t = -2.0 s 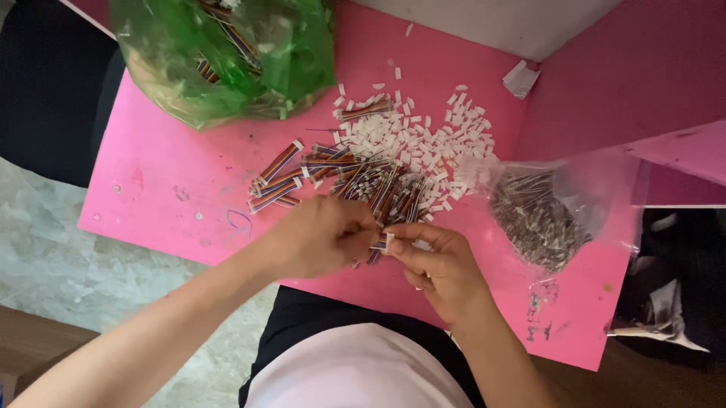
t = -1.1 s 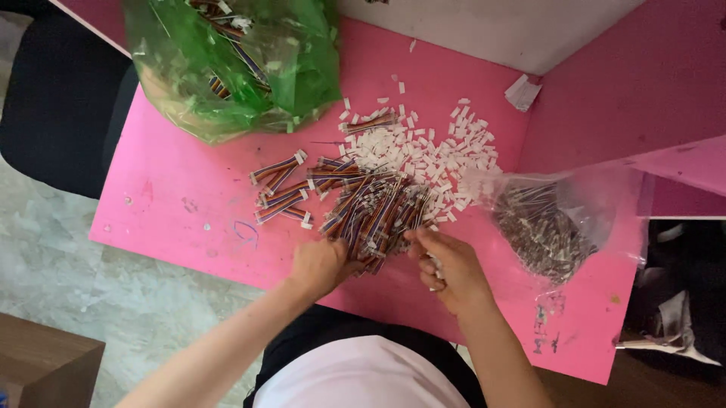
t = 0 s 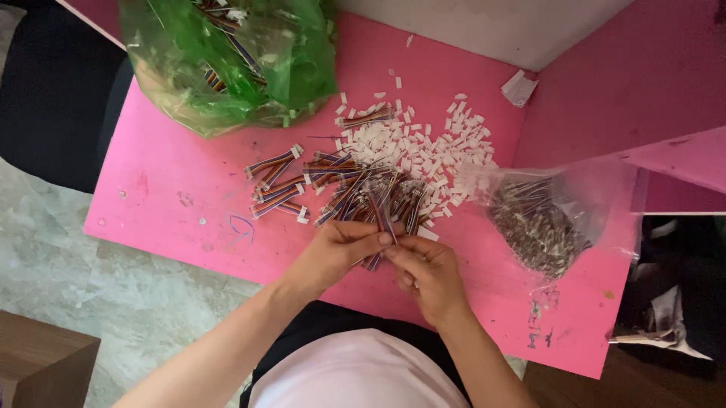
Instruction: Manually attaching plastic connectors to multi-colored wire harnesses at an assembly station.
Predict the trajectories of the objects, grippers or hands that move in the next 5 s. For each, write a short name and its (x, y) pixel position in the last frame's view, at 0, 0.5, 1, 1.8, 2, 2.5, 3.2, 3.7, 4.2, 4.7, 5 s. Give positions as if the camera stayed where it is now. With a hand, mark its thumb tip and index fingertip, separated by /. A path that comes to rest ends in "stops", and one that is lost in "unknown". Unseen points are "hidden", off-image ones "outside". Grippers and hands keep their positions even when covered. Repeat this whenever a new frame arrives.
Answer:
multi-colored wire harness: (382, 221) (372, 230) (384, 267) (367, 262) (365, 261) (366, 261) (366, 254) (362, 260) (364, 254) (361, 259) (361, 259)
handful of white plastic connectors: (406, 265) (411, 266) (445, 264) (418, 253) (421, 270) (430, 276) (434, 282) (442, 278) stops
white plastic connector: hidden hidden hidden (394, 234) (394, 231) (406, 246) (403, 248) (399, 253) stops
left hand: (386, 240)/(397, 231) (369, 206)/(388, 205) (404, 249)/(417, 256) (382, 245)/(394, 250) (384, 240)/(395, 247) (391, 258)/(397, 268) (388, 256)/(396, 262) (382, 257)/(382, 270) stops
right hand: (393, 250)/(387, 251) (383, 264)/(377, 265) (425, 224)/(401, 231) (413, 234)/(397, 214) (412, 245)/(400, 228) (413, 249)/(399, 234) (413, 255)/(399, 237) (417, 256)/(403, 244) stops

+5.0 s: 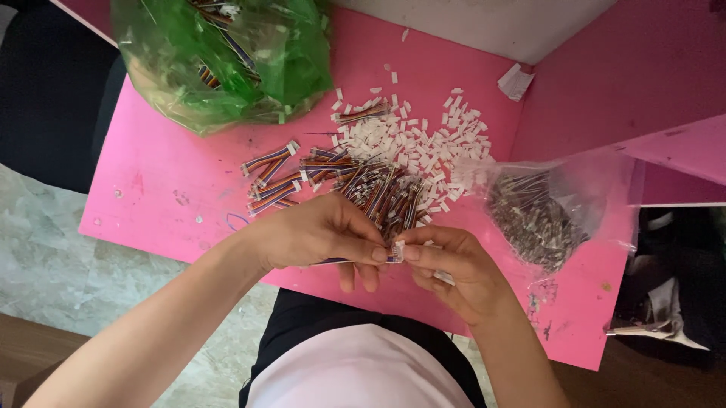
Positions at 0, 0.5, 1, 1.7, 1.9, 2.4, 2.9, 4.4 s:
multi-colored wire harness: (358, 257) (363, 252) (363, 238) (362, 237) (369, 244) (365, 242) (365, 242) (264, 166)
handful of white plastic connectors: (444, 275) (443, 276) (434, 240) (425, 247) (431, 243) (427, 248) (421, 251) hidden
white plastic connector: (397, 250) (397, 249) (396, 233) (391, 240) (395, 241) (391, 246) (387, 246) (287, 158)
left hand: (381, 258)/(381, 271) (382, 255)/(377, 270) (381, 251)/(372, 258) (373, 242)/(367, 254) (375, 234)/(373, 255) (373, 246)/(370, 261) (374, 252)/(367, 264) (378, 234)/(391, 235)
right hand: (414, 251)/(402, 243) (412, 250)/(400, 243) (397, 245)/(394, 235) (395, 248)/(390, 238) (405, 242)/(396, 231) (397, 250)/(391, 239) (389, 253)/(385, 242) (382, 251)/(384, 264)

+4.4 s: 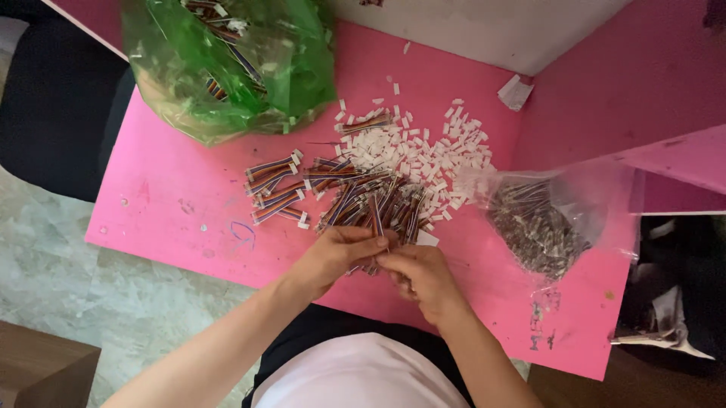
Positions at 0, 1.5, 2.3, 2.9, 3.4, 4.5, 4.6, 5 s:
multi-colored wire harness: (377, 220) (372, 267) (379, 286) (359, 277) (369, 266) (378, 251) stops
handful of white plastic connectors: hidden (440, 270) (438, 260) (452, 289) (454, 288) (439, 257) (438, 258) (434, 252)
white plastic connector: hidden (408, 247) (420, 279) (411, 267) (408, 263) (404, 252) (404, 251) (400, 246)
left hand: (380, 240)/(393, 241) (392, 259)/(402, 257) (405, 287)/(407, 294) (393, 274)/(390, 283) (394, 271)/(393, 280) (385, 255)/(380, 261) (385, 255)/(383, 259) (386, 254)/(377, 259)
right hand: (384, 257)/(386, 269) (424, 244)/(414, 232) (413, 255)/(395, 245) (429, 269)/(409, 258) (424, 265)/(408, 252) (411, 257)/(407, 246) (407, 257)/(403, 246) (407, 251)/(403, 241)

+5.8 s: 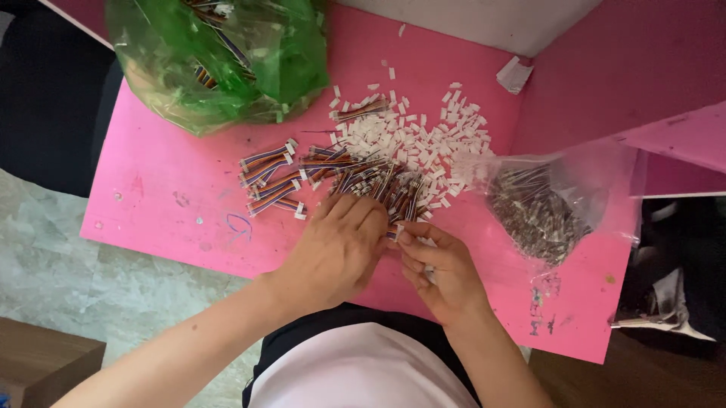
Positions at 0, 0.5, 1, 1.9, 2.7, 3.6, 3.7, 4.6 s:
multi-colored wire harness: (383, 235) (379, 235) (309, 193) (247, 162) stops
multi-colored wire harness: hidden hidden hidden (372, 204) (356, 261) (360, 267) (360, 267) (351, 274)
handful of white plastic connectors: (429, 267) (423, 243) (426, 258) hidden hidden (421, 277) (420, 281) (434, 285)
white plastic connector: (399, 231) (392, 233) (351, 206) (272, 155) stops
left hand: (380, 245)/(381, 230) (376, 246)/(374, 231) (323, 209)/(331, 195) (371, 222)/(383, 222) (384, 237)/(392, 249) (379, 272)/(383, 287) (379, 269)/(387, 281) (375, 270)/(366, 287)
right hand: (406, 238)/(401, 230) (397, 239)/(395, 232) (406, 236)/(398, 234) (374, 245)/(370, 253) (405, 224)/(389, 223) (404, 253)/(395, 246) (399, 254)/(390, 247) (408, 261)/(393, 251)

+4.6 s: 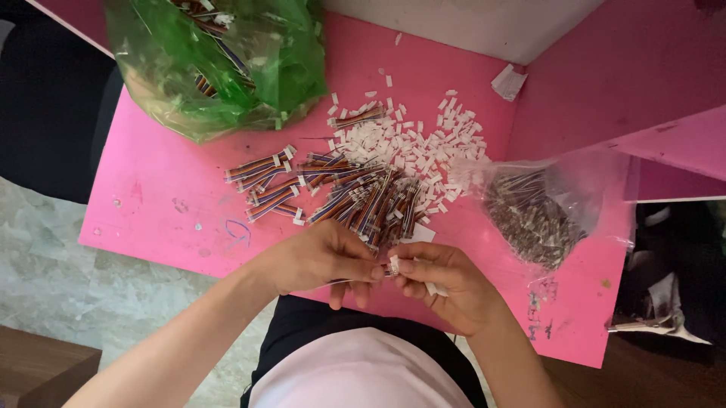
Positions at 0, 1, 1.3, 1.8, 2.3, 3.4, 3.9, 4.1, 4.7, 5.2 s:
multi-colored wire harness: (355, 277) (357, 272) (357, 273) (362, 274) (362, 270) (267, 180) stops
multi-colored wire harness: hidden hidden hidden hidden hidden hidden (374, 214) (384, 222) (372, 256) (371, 251)
handful of white plastic connectors: (436, 288) (432, 285) (425, 259) (436, 288) (427, 263) (448, 256) (392, 269) (397, 267) (434, 262) (432, 264)
white plastic connector: (394, 265) (393, 264) (394, 265) (400, 269) (395, 266) (289, 168) stops
left hand: (378, 273)/(370, 290) (377, 270)/(382, 276) (375, 272)/(375, 285) (380, 269)/(377, 283) (379, 271)/(371, 282) (293, 193)/(296, 192) (361, 239)/(349, 234) (372, 255)/(368, 243) (386, 229)/(398, 239) (382, 238)/(393, 249)
right hand: (410, 264)/(395, 254) (404, 263)/(397, 255) (406, 267)/(398, 257) (410, 270)/(400, 259) (402, 268)/(396, 257) (438, 224)/(425, 227) (380, 236)/(375, 250) (385, 243)/(381, 252) (411, 240)/(396, 241) (424, 239)/(399, 212)

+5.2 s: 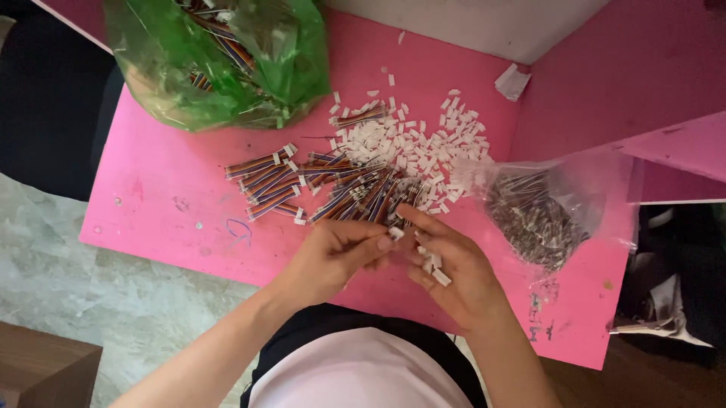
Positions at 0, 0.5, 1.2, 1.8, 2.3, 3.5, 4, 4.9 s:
multi-colored wire harness: (372, 252) (374, 265) (365, 276) (369, 267) (366, 263) (366, 245) (263, 167) (232, 149)
handful of white plastic connectors: (433, 265) (433, 282) (443, 290) (449, 290) (434, 262) (428, 257) (453, 266) (381, 272)
white plastic connector: (396, 232) (408, 259) (405, 266) (401, 263) (397, 265) (393, 244) (339, 209) (255, 156)
left hand: (384, 239)/(395, 250) (392, 266)/(401, 279) (384, 273)/(383, 288) (388, 271)/(386, 280) (379, 272)/(378, 279) (374, 255)/(373, 256) (291, 177)/(294, 179) (355, 253)/(349, 259)
right hand: (426, 240)/(401, 213) (413, 256)/(401, 245) (420, 268)/(403, 258) (418, 265)/(403, 254) (411, 269)/(400, 256) (395, 256)/(392, 246) (443, 226)/(425, 226) (359, 272)/(354, 270)

